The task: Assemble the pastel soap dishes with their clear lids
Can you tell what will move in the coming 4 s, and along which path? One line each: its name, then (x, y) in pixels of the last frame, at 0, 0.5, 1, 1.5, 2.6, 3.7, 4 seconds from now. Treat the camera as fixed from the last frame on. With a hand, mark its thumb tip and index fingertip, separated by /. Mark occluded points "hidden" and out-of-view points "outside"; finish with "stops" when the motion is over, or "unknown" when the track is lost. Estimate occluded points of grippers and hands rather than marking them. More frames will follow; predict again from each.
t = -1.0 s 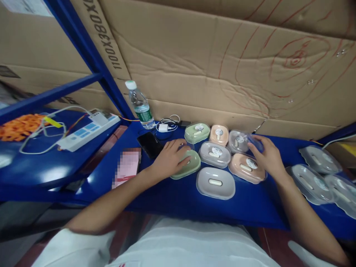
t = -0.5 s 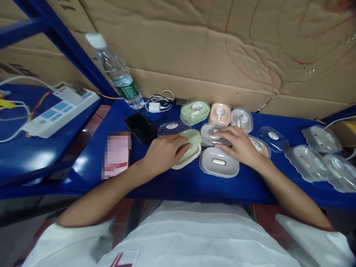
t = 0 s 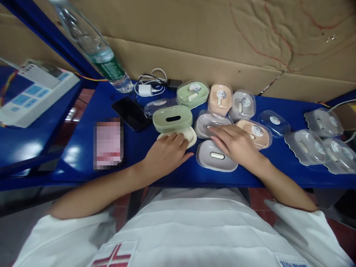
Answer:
green soap dish tray: (172, 119) (176, 118) (162, 131) stops
cream soap dish base: (186, 137) (196, 130) (186, 153) stops
grey soap dish tray: (217, 156) (217, 156) (223, 167) (207, 134) (231, 173) stops
grey soap dish tray: (212, 125) (218, 123) (213, 122) hidden (221, 121) stops
cream soap dish base: hidden hidden (209, 140) hidden (198, 121) (206, 142) (203, 139)
clear lid with sticker: (214, 122) (221, 120) (218, 115) (214, 112) stops
left hand: (189, 151)/(185, 144) (189, 140)/(188, 138) (205, 189)/(216, 172) (197, 154)/(204, 145) (190, 136)/(194, 133) (194, 150)/(200, 152) (195, 149)/(200, 151)
right hand: (214, 139)/(208, 131) (217, 135)/(212, 128) (216, 133)/(210, 124) (218, 156)/(210, 139) (215, 91)/(205, 80) (198, 115)/(193, 111) (197, 103)/(192, 103)

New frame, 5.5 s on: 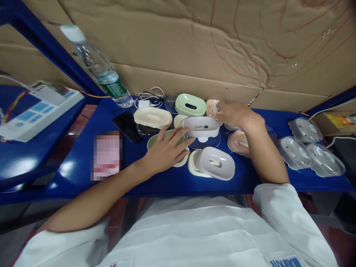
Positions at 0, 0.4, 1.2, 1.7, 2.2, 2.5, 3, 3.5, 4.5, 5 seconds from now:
grey soap dish tray: (201, 126) (202, 137) (204, 144) stops
peach soap dish tray: (214, 110) (214, 110) (210, 115) (211, 109) (189, 106) stops
clear lid with sticker: hidden (213, 110) hidden hidden (212, 99) stops
clear lid with sticker: (236, 111) (236, 111) (236, 111) (240, 112) (242, 112) (241, 112) (258, 113) stops
peach soap dish tray: (239, 143) (239, 143) (239, 143) (239, 143) (239, 143) (239, 143) (239, 143) (239, 143) (237, 138) (220, 124)

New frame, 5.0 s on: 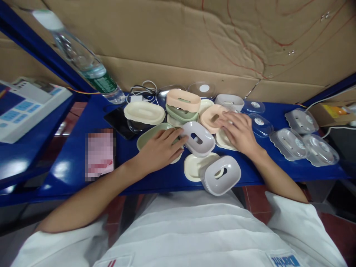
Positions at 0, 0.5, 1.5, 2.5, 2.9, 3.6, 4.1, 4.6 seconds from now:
grey soap dish tray: (289, 144) hidden hidden (202, 83) (222, 89) stops
clear lid with sticker: (294, 142) (262, 125) (216, 100) hidden hidden hidden hidden hidden
grey soap dish tray: (320, 150) (320, 150) (320, 150) (320, 150) (320, 150) (286, 140) (223, 126) (227, 131)
clear lid with sticker: (323, 148) (323, 148) (323, 148) (323, 148) (323, 148) (292, 137) (227, 103) (246, 117)

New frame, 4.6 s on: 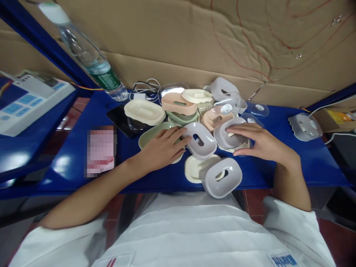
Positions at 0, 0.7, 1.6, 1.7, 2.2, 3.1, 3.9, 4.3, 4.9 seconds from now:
grey soap dish tray: (222, 177) (222, 177) (222, 177) (222, 177) (222, 177) (222, 177) (222, 177) (221, 176) (246, 165)
cream soap dish base: (197, 168) (197, 168) (197, 168) (197, 168) (197, 168) (197, 168) (197, 168) (196, 170) (227, 167)
grey soap dish tray: (233, 133) (213, 130) (199, 93) stops
cream soap dish base: (228, 147) hidden (201, 118) stops
grey soap dish tray: (305, 127) (305, 127) (301, 127) (301, 127) (240, 114) (218, 137) (222, 116) (228, 120) (228, 120)
clear lid with sticker: (309, 125) (309, 125) (306, 124) (306, 123) (249, 109) (255, 126) stops
cream soap dish base: hidden hidden hidden hidden hidden (234, 144) (218, 143) (218, 143) (225, 143)
left hand: (183, 148)/(191, 139) (184, 148)/(191, 138) (183, 148)/(192, 139) (183, 149)/(191, 140) (183, 149)/(191, 140) (183, 148)/(189, 139) (183, 147)/(192, 136) (196, 176)/(209, 176) (230, 177)/(242, 171)
right hand: (232, 150)/(225, 132) (212, 147)/(208, 142) (295, 117)/(319, 111) (291, 122)/(319, 117) (248, 118)/(253, 97) (226, 153)/(218, 141) (235, 124)/(231, 115) (297, 101)/(293, 99) (262, 179)/(270, 157)

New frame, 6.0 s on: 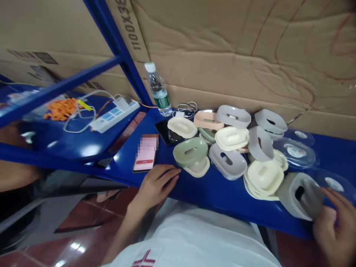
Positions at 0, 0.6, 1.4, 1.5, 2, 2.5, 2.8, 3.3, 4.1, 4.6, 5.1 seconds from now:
green soap dish tray: (190, 151) (191, 151) (191, 158) (188, 165) (191, 174) (201, 178) (206, 179) (207, 182) (212, 188) stops
cream soap dish base: (197, 166) (197, 166) (197, 166) (194, 187) (188, 193) (203, 202) (204, 204) (206, 199) (212, 188) stops
left hand: (175, 175)/(180, 171) (183, 172)/(185, 158) (181, 171)/(179, 160) (179, 177)/(178, 165) (176, 184)/(177, 171) (184, 191)/(186, 176) (189, 195)/(193, 174) (189, 194)/(194, 173) (197, 201)/(201, 198) (196, 180)/(202, 167) (183, 144)/(189, 132)
right hand: (319, 210)/(327, 187) (296, 215)/(303, 205) (296, 207)/(296, 199) (279, 212)/(278, 208) (202, 210)/(201, 196) (223, 204)/(222, 185) (223, 203)/(223, 184) (225, 201)/(225, 187) (224, 216)/(219, 205) (224, 213)/(221, 199) (230, 206)/(224, 197)

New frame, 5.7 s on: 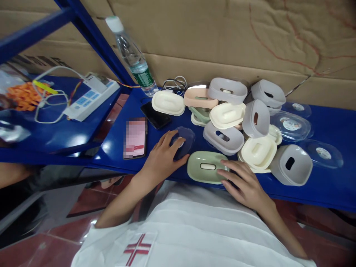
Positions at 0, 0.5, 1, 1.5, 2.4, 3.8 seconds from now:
green soap dish tray: (207, 167) (211, 169) (210, 168) (211, 168) (174, 137) (173, 134)
cream soap dish base: (207, 167) (210, 169) hidden hidden (173, 147) hidden
clear lid with sticker: (181, 142) (181, 143) (209, 166) (211, 165) (174, 133) (175, 132)
grey soap dish tray: (223, 138) (223, 138) (223, 138) (223, 138) (228, 143) (230, 148)
cream soap dish base: (228, 115) (228, 115) (228, 115) (228, 115) (228, 115) (213, 129)
left hand: (185, 152)/(185, 139) (178, 157)/(181, 142) (196, 181)/(213, 174) (199, 183)/(208, 174) (180, 156)/(187, 150) (189, 155)/(197, 148)
right hand: (224, 180)/(218, 173) (224, 179)/(220, 167) (224, 185)/(218, 175) (223, 185)/(218, 175) (235, 162)/(234, 152) (231, 165)/(226, 154)

